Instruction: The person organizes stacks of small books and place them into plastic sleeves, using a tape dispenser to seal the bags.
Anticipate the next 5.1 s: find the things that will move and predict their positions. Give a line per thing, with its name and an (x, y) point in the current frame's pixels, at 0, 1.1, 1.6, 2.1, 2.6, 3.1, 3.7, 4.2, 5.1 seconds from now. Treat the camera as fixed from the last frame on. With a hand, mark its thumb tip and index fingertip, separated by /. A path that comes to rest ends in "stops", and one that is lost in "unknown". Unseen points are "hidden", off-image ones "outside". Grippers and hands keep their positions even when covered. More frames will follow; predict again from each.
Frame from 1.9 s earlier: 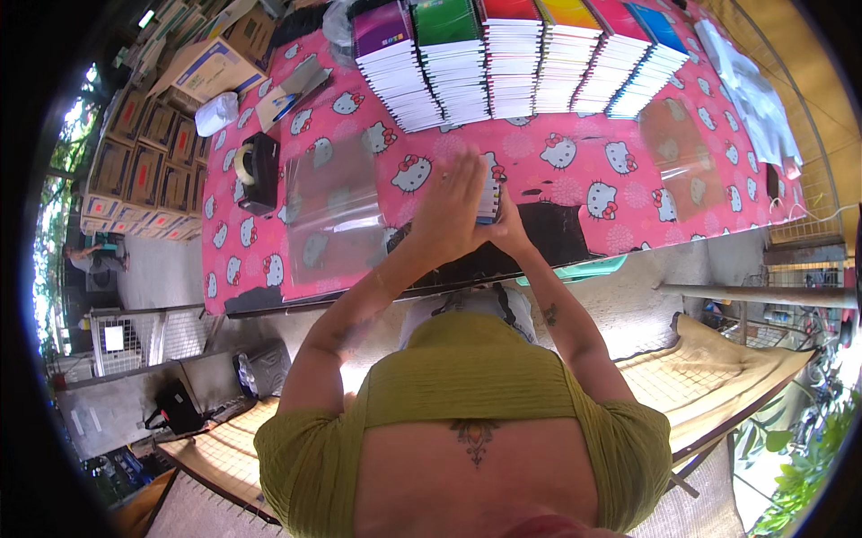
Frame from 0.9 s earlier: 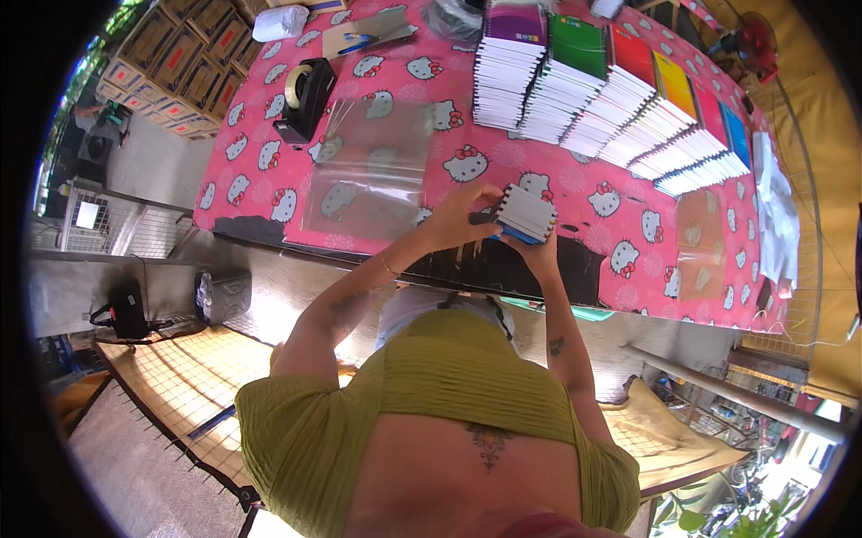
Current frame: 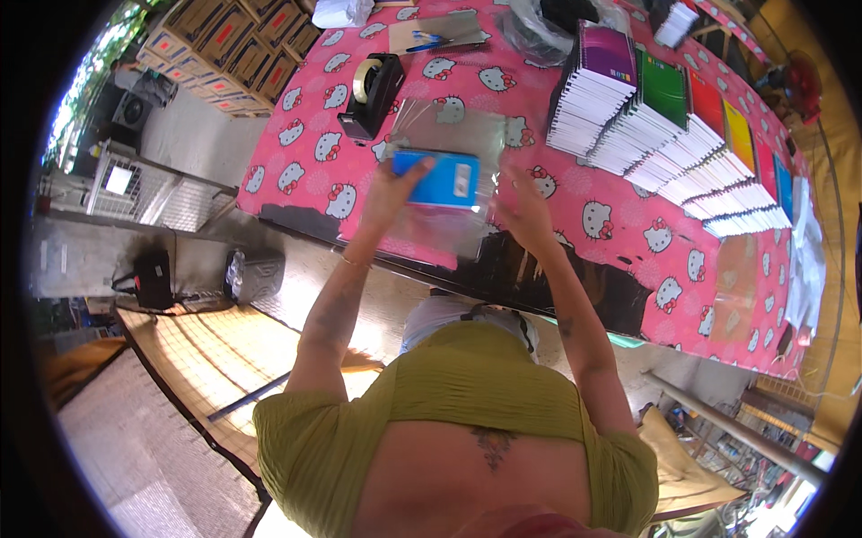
bundle of small spiral notebooks: (436, 182) (462, 181) (464, 180) (464, 180) (464, 180) (463, 178) (465, 175) (479, 178) (466, 174)
clear plastic wrapping sheet: (444, 172) (444, 172) (448, 174) (453, 166) (463, 167) (458, 162) (464, 158) (467, 175) (455, 170)
left hand: (428, 162)/(411, 158) (422, 162)/(426, 165) (413, 224)/(417, 218) (409, 171)/(412, 172) (426, 165)/(429, 170) (416, 159)/(420, 166) (483, 129)/(486, 125) (466, 163)/(473, 158) (418, 182)/(419, 160)
right hand: (484, 210)/(504, 164) (493, 197)/(494, 196) (489, 242)/(488, 231) (510, 211)/(505, 211) (512, 189)/(506, 195) (441, 217)/(450, 188) (442, 215)/(447, 183) (434, 210)/(445, 180) (481, 199)/(478, 178)

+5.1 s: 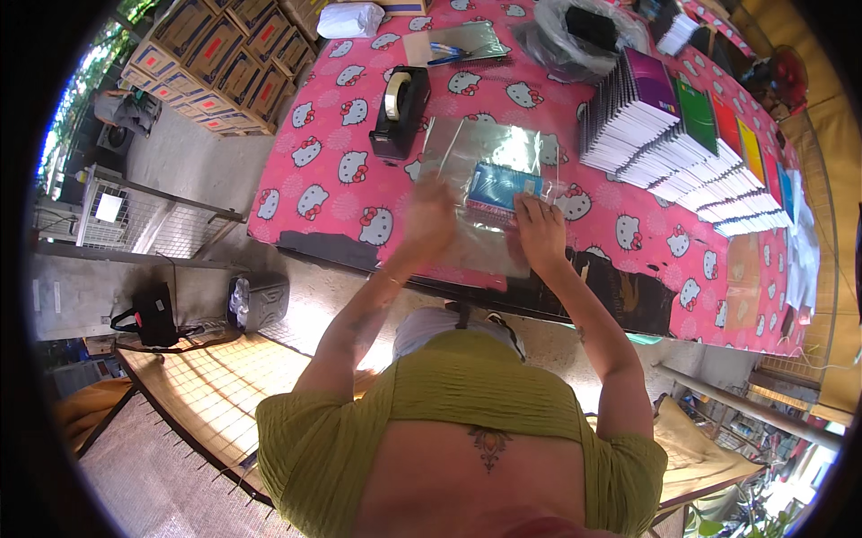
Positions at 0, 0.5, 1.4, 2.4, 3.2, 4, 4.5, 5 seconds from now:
bundle of small spiral notebooks: (504, 192) (509, 194) (505, 191) (503, 189) (516, 178) (509, 201) (510, 196) (518, 195)
left hand: (458, 202)/(459, 179) (382, 138)/(382, 132) (373, 144)/(369, 146) (503, 204)/(480, 199) (504, 200)/(494, 163) (393, 128)/(387, 125) (425, 153)/(427, 147) (500, 166)/(507, 161)
right hand: (523, 218)/(519, 197) (520, 222)/(521, 202) (518, 222)/(520, 202) (511, 224)/(515, 201) (526, 206)/(535, 155) (503, 196)/(505, 172) (501, 194)/(508, 170) (549, 157)/(557, 139)

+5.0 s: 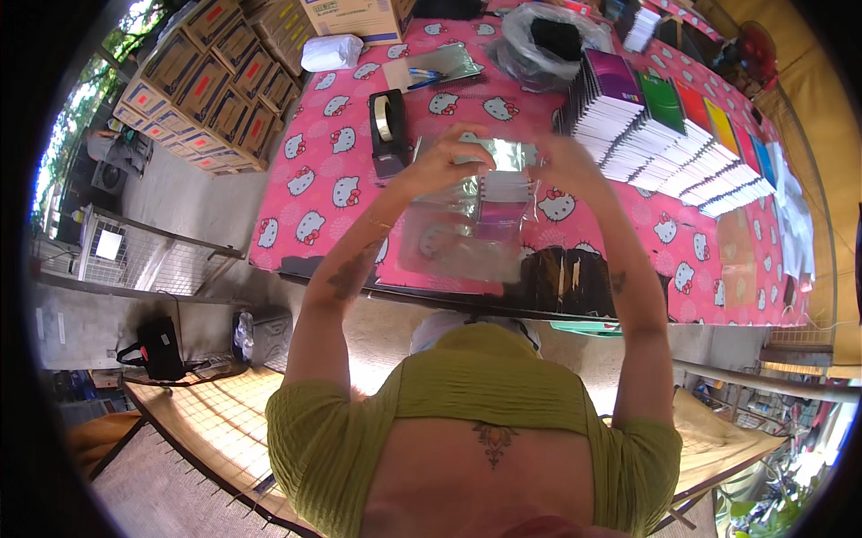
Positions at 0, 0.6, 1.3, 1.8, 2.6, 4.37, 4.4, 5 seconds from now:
bundle of small spiral notebooks: (504, 200) (502, 209) (501, 203) (503, 210) (502, 209) (490, 202) (489, 202) (522, 193)
clear plastic wrapping sheet: (504, 198) (502, 207) (501, 199) (503, 208) (502, 205) (491, 200) (489, 200) (522, 193)
left hand: (483, 174)/(489, 169) (508, 184)/(516, 169) (486, 144)/(489, 134) (493, 204)/(497, 182) (496, 183)/(497, 174) (495, 176)/(486, 177) (489, 175)/(481, 180) (514, 203)/(503, 158)
right hand: (527, 161)/(534, 143) (507, 224)/(498, 201) (504, 167)/(494, 158) (511, 210)/(510, 188) (512, 188)/(509, 177) (507, 181)/(518, 163) (503, 181)/(514, 162) (510, 213)/(490, 208)

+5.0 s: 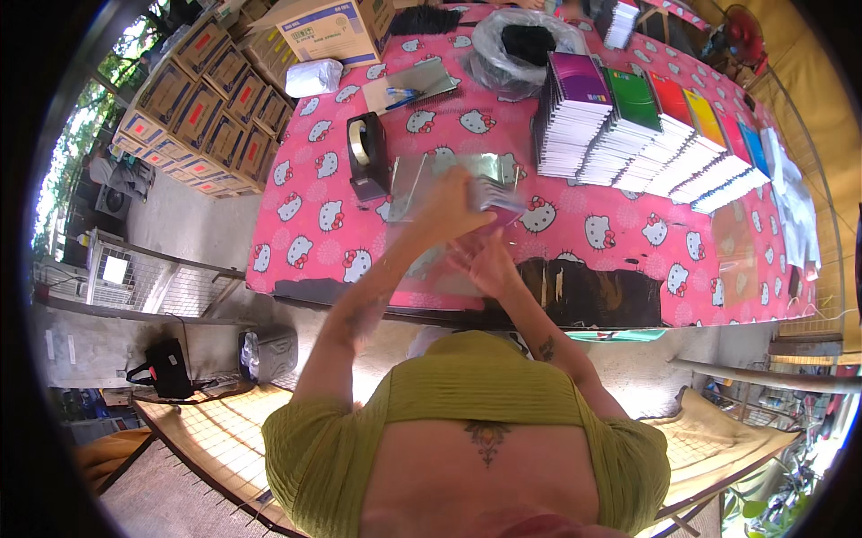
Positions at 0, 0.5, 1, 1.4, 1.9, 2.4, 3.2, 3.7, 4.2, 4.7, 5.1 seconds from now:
bundle of small spiral notebooks: (496, 207) (480, 224) (477, 228) (472, 231) (476, 224) (478, 231) (476, 229) (475, 226) (472, 234) (476, 232) (477, 229)
clear plastic wrapping sheet: (496, 207) (480, 220) (477, 226) (472, 228) (477, 220) (479, 227) (476, 227) (475, 222) (471, 231) (475, 229) (477, 226)
left hand: (489, 218)/(475, 173) (450, 195)/(448, 183) (360, 185)/(363, 185) (409, 198)/(411, 186) (443, 196)/(448, 190) (476, 200)/(483, 194) (466, 216)/(481, 186) (459, 213)/(468, 197) (461, 238)/(466, 201) (473, 213)/(469, 205) (466, 188)/(461, 173)
right hand: (485, 228)/(466, 225) (493, 210)/(491, 191) (461, 226)/(461, 210) (453, 226)/(457, 207) (490, 210)/(506, 183) (487, 251)/(481, 218) (481, 190)/(483, 179) (477, 219)/(474, 183) (477, 242)/(474, 203) (483, 217)/(496, 194) (487, 210)/(494, 192)

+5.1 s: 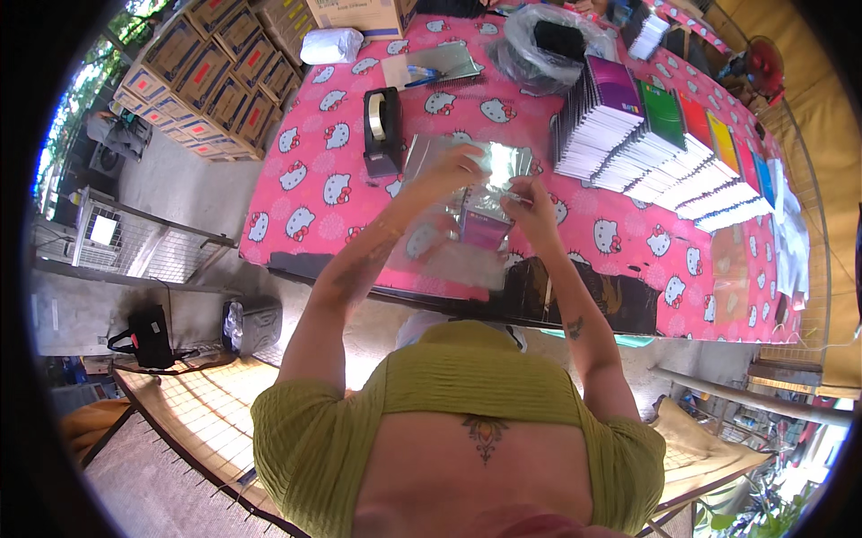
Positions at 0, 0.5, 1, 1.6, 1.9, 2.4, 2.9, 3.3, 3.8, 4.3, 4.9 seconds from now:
bundle of small spiral notebooks: (486, 218) (482, 214) (487, 215) (477, 213) (483, 208) (297, 147) (308, 128) stops
clear plastic wrapping sheet: (486, 215) (481, 211) (487, 213) (477, 210) (483, 208) (297, 147) (308, 128) stops
blue spiral notebook: (764, 179) (764, 179) (764, 179) (764, 179) (764, 179) (764, 179) (764, 179) (764, 179) (764, 179) (764, 179) (685, 249)
pink spiral notebook: (746, 161) (746, 161) (746, 161) (746, 161) (746, 161) (746, 161) (746, 161) (746, 161) (746, 161) (746, 161) (744, 250)
left hand: (483, 175)/(479, 159) (367, 146)/(368, 149) (395, 158)/(393, 155) (485, 182)/(486, 186) (468, 233)/(462, 191) (300, 142)/(290, 159) (297, 27)/(297, 5) (125, 310)/(66, 247) (464, 537)/outside (802, 219)/(810, 185) (751, 218)/(754, 210)
right hand: (503, 200)/(511, 183) (496, 198)/(504, 181) (502, 199)/(511, 181) (492, 202)/(506, 179) (485, 230)/(504, 193) (542, 186)/(550, 157) (702, 290)/(805, 219) unknown

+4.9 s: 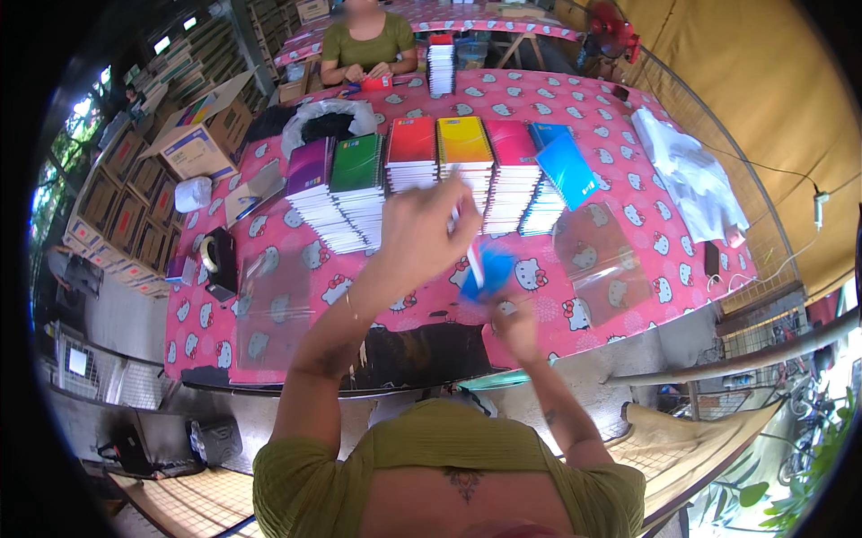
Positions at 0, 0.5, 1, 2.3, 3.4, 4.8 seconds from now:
blue spiral notebook: (488, 273) (469, 315) (469, 315) (469, 315) hidden hidden
blue spiral notebook: (567, 171) (545, 301) (547, 304) (558, 148) stops
pink spiral notebook: (471, 253) (452, 312) (450, 314) (447, 313) hidden hidden
yellow spiral notebook: (463, 140) (463, 140) (463, 140) (463, 140) (462, 312) (475, 314)
red spiral notebook: (412, 140) (412, 140) (412, 140) (412, 140) (436, 334) (442, 350)
left hand: (474, 208)/(471, 197) (461, 279)/(456, 262) (433, 320)/(433, 298) (424, 282)/(422, 265) (457, 290)/(439, 300) (471, 196)/(464, 159)
right hand: (493, 312)/(490, 299) (537, 268)/(557, 243) (532, 310)/(534, 290) (510, 166)/(509, 143) (475, 302)/(472, 297) (526, 174)/(538, 135)

